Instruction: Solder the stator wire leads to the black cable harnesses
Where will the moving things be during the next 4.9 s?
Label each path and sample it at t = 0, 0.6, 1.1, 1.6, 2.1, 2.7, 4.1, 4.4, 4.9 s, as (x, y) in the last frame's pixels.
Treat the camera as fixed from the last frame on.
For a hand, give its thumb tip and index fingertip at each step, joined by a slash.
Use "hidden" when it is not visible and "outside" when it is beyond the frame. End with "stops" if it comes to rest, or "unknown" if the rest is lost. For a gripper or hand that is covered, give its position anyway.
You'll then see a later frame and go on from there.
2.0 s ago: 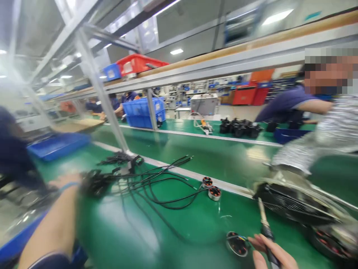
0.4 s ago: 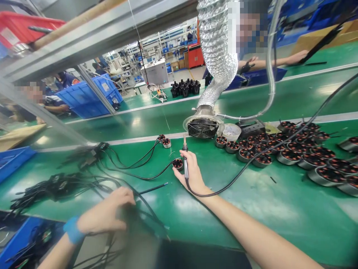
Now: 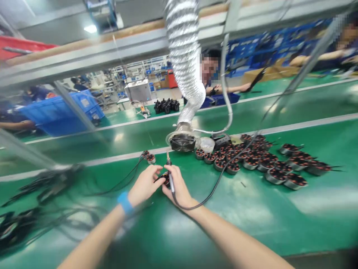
left hand: (163, 178)/(165, 175) (163, 178)/(162, 182) (161, 177)/(155, 183) (161, 178)/(157, 180) (164, 173)/(158, 175) (164, 175)/(157, 179) (166, 171)/(164, 179) (166, 177)/(159, 177) (164, 178)/(158, 177)

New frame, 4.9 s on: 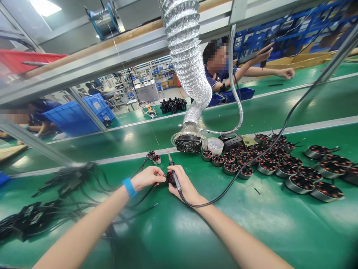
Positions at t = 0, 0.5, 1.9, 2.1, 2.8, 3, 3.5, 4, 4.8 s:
soldering iron: (176, 178) (177, 176) (182, 183) (186, 182) (246, 177) (246, 176) (229, 184) (182, 193) (229, 200)
round motor stator: (170, 177) (171, 176) hidden hidden (163, 162) stops
round motor stator: hidden hidden hidden hidden hidden hidden (223, 190) (177, 192) (183, 189)
black cable harness: (144, 197) (146, 194) hidden hidden (135, 190) stops
black cable harness: (133, 216) (133, 216) hidden hidden (136, 216) (135, 218) (144, 212) (141, 211) (164, 205)
left hand: (168, 181)/(163, 180) (171, 177)/(165, 181) (171, 180)/(175, 176) (169, 171)/(169, 168) (149, 217)/(150, 217) (144, 211)/(144, 216) (159, 204)/(156, 204) (161, 207)/(165, 211) (183, 196)/(177, 208)
right hand: (173, 185)/(167, 169) (173, 184)/(170, 168) (180, 182)/(174, 169) (189, 188)/(180, 175) (253, 183)/(238, 168) (252, 179)/(238, 167) (224, 191)/(217, 179) (182, 193)/(173, 186) (219, 201)/(215, 184)

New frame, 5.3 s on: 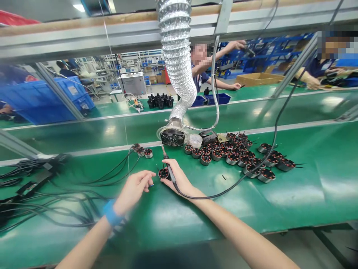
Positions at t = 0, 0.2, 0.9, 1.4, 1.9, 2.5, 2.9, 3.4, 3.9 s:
round motor stator: (164, 173) (161, 175) (160, 175) (161, 176) (161, 177) (160, 176) (161, 176) (159, 173) (156, 173)
black cable harness: (134, 185) (136, 188) (142, 188) (145, 185) (145, 186) (144, 187) (143, 188) (134, 190) (125, 201)
left hand: (153, 175)/(157, 178) (156, 174)/(153, 182) (163, 164)/(160, 170) (163, 170)/(159, 175) (169, 170)/(165, 176) (166, 172)/(165, 176) (164, 168)/(162, 172) (148, 188)/(143, 188) (120, 204)/(120, 204)
right hand: (163, 179)/(162, 162) (156, 181)/(161, 162) (159, 182)/(165, 162) (159, 181)/(165, 162) (159, 181)/(166, 162) (158, 180)/(166, 162) (159, 180)/(165, 162) (158, 174)/(165, 160) (154, 175)/(162, 159)

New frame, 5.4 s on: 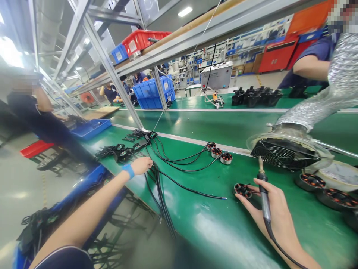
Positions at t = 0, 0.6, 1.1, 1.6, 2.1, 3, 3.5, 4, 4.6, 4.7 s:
soldering iron: (265, 198) (264, 198) (263, 197) (264, 197) (265, 198) (257, 196) (259, 190) (251, 193) stops
black cable harness: (153, 170) (176, 181) (196, 192) (199, 187) (166, 202) (213, 186) (218, 177) (215, 174) (216, 180) (217, 180)
left hand: (148, 165)/(149, 168) (169, 189)/(179, 187) (203, 194)/(202, 196) (208, 189)/(205, 189) (189, 228)/(184, 227) (230, 195)/(231, 195) (236, 183)/(235, 186) (233, 177)/(229, 180) (232, 185)/(232, 187) (234, 188)/(234, 190)
right hand: (238, 192)/(255, 178) (240, 193)/(255, 179) (242, 194)/(255, 181) (240, 192)/(254, 179) (240, 192)/(255, 180) (239, 194)/(247, 177) (245, 185)/(249, 174) (238, 183)/(242, 179) (236, 185)/(241, 175) (239, 185)/(241, 176)

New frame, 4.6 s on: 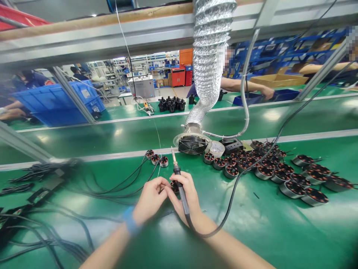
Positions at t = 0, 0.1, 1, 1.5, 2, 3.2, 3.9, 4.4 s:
soldering iron: (181, 188) (181, 188) (208, 186) (208, 192) (211, 187) (179, 184) (181, 183) (192, 185)
right hand: (171, 188)/(172, 178) (173, 187)/(172, 179) (198, 178)/(193, 183) (194, 186)/(189, 192) (201, 180)/(193, 186) (171, 191)/(172, 170) (177, 183)/(172, 173) (184, 180)/(180, 172)

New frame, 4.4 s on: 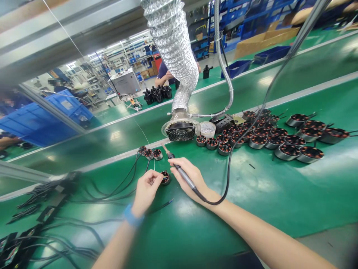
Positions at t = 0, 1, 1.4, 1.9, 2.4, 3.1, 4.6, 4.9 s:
soldering iron: (182, 173) (195, 169) (198, 168) (185, 174) (174, 173) (171, 177) (193, 172) (190, 174)
right hand: (174, 169)/(168, 162) (186, 165)/(180, 172) (188, 163)/(182, 169) (177, 168)/(170, 164) (169, 174)/(160, 164) (167, 176)/(157, 168) (183, 168)/(179, 173) (180, 171)/(176, 176)

